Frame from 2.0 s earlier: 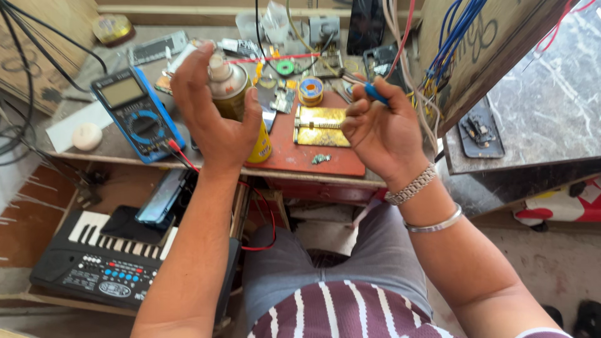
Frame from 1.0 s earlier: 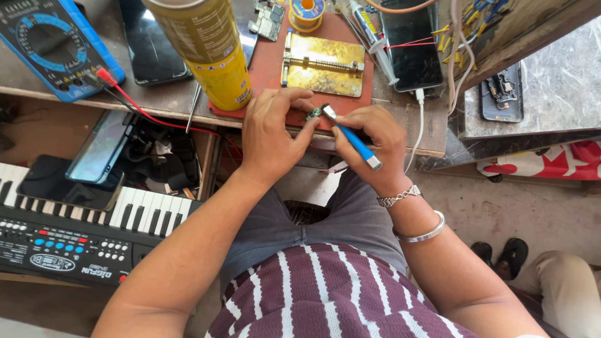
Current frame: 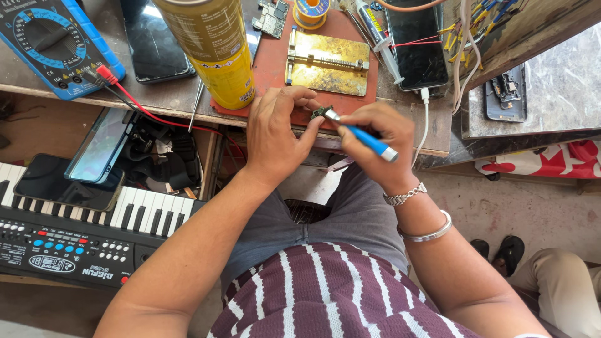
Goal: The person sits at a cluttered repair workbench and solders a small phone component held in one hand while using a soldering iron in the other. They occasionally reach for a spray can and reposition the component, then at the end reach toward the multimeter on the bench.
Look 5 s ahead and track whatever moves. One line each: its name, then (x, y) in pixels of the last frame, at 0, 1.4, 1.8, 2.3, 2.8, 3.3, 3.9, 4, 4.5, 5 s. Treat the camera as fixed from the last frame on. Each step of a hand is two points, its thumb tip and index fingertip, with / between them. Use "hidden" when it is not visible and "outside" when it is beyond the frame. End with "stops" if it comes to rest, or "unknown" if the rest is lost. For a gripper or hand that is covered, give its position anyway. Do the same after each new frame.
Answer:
blue-handled cleaning brush: (362, 136) (365, 135) (360, 139) (368, 135) (366, 130) (371, 135) (374, 134) (368, 131) stops
left hand: (319, 118)/(310, 94) (318, 117)/(311, 103) (318, 117)/(310, 100) (318, 117)/(310, 100) (317, 118)/(310, 100) (318, 117)/(312, 101) (317, 118)/(312, 104) stops

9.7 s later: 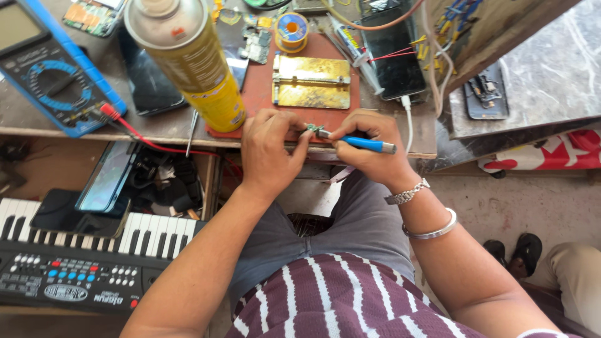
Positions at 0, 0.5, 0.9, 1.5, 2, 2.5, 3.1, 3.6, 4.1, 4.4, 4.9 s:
blue-handled cleaning brush: (358, 143) (350, 142) (351, 138) (355, 141) (367, 128) (360, 145) (359, 141) (366, 142) (375, 135) (370, 136) (367, 137)
right hand: (338, 142)/(334, 134) (334, 143)/(331, 136) (332, 139)/(329, 130) (335, 142)/(330, 134) (343, 132)/(344, 127) (340, 146)/(336, 139) (342, 143)/(338, 137) (344, 141)/(340, 138) (351, 135)/(353, 131) (348, 136)/(349, 132) (345, 135)/(346, 131)

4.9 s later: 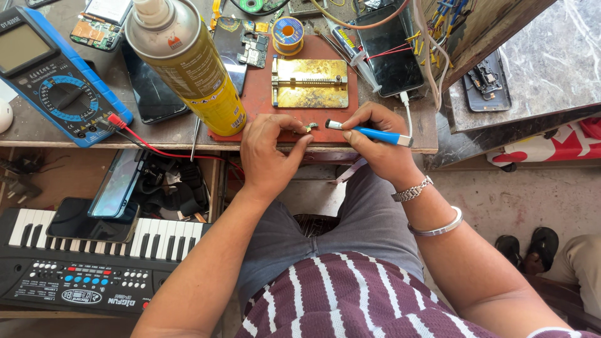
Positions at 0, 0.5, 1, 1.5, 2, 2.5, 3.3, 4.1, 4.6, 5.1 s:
blue-handled cleaning brush: (370, 133) (354, 135) (354, 136) (357, 135) (363, 135) (359, 135) (353, 132) (352, 138) (346, 134) (354, 140)
left hand: (308, 136)/(297, 129) (306, 132)/(296, 118) (306, 134)/(297, 121) (305, 134)/(298, 122) (306, 133)/(298, 124) (307, 134)/(299, 124) (307, 134)/(299, 125) (305, 134)/(298, 124) (305, 134)/(297, 116) (304, 135)/(297, 118)
right hand: (348, 133)/(349, 129) (334, 134)/(338, 129) (334, 130)/(342, 127) (335, 132)/(342, 128) (336, 132)/(344, 130) (335, 131)/(342, 126) (333, 132)/(336, 124) (328, 134)/(332, 127) stops

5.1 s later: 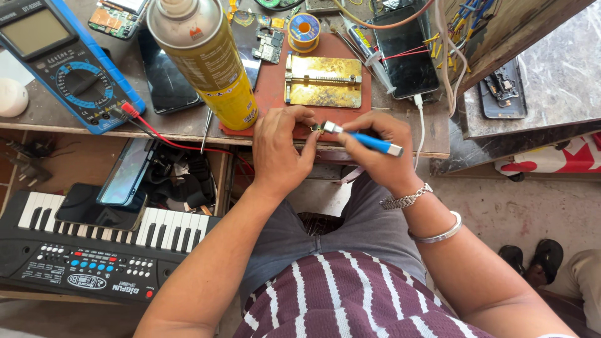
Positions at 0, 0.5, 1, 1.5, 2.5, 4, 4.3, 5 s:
blue-handled cleaning brush: (364, 140) (357, 137) (355, 137) (359, 139) (362, 142) (368, 142) (367, 140) (372, 111)
small green circuit board: (317, 129) (319, 127) (319, 128) (320, 128) (318, 127) (322, 126) (321, 125) (313, 117)
left hand: (315, 133)/(309, 116) (315, 133)/(309, 113) (315, 134)/(307, 110) (315, 133)/(307, 111) (315, 132)/(309, 115) (315, 132)/(310, 117) (314, 132)/(308, 116) (306, 122)/(302, 115)
right hand: (340, 136)/(344, 130) (339, 133)/(343, 125) (337, 136)/(341, 126) (339, 135)/(344, 129) (338, 135)/(344, 131) (346, 132)/(352, 130) (349, 130)/(355, 128) (352, 113)/(351, 96)

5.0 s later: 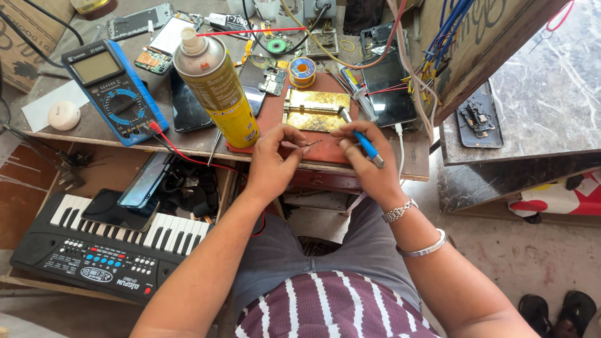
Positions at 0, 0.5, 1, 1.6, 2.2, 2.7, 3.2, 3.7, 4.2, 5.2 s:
small green circuit board: (311, 144) (325, 132) (325, 136) (324, 138) (324, 141) (326, 135) (327, 133) stops
left hand: (304, 148)/(301, 142) (318, 137)/(313, 118) (315, 139)/(309, 123) (316, 141)/(311, 119) (316, 143)/(311, 120) (316, 141)/(310, 121) (316, 140)/(317, 128) (319, 141)/(317, 130) stops

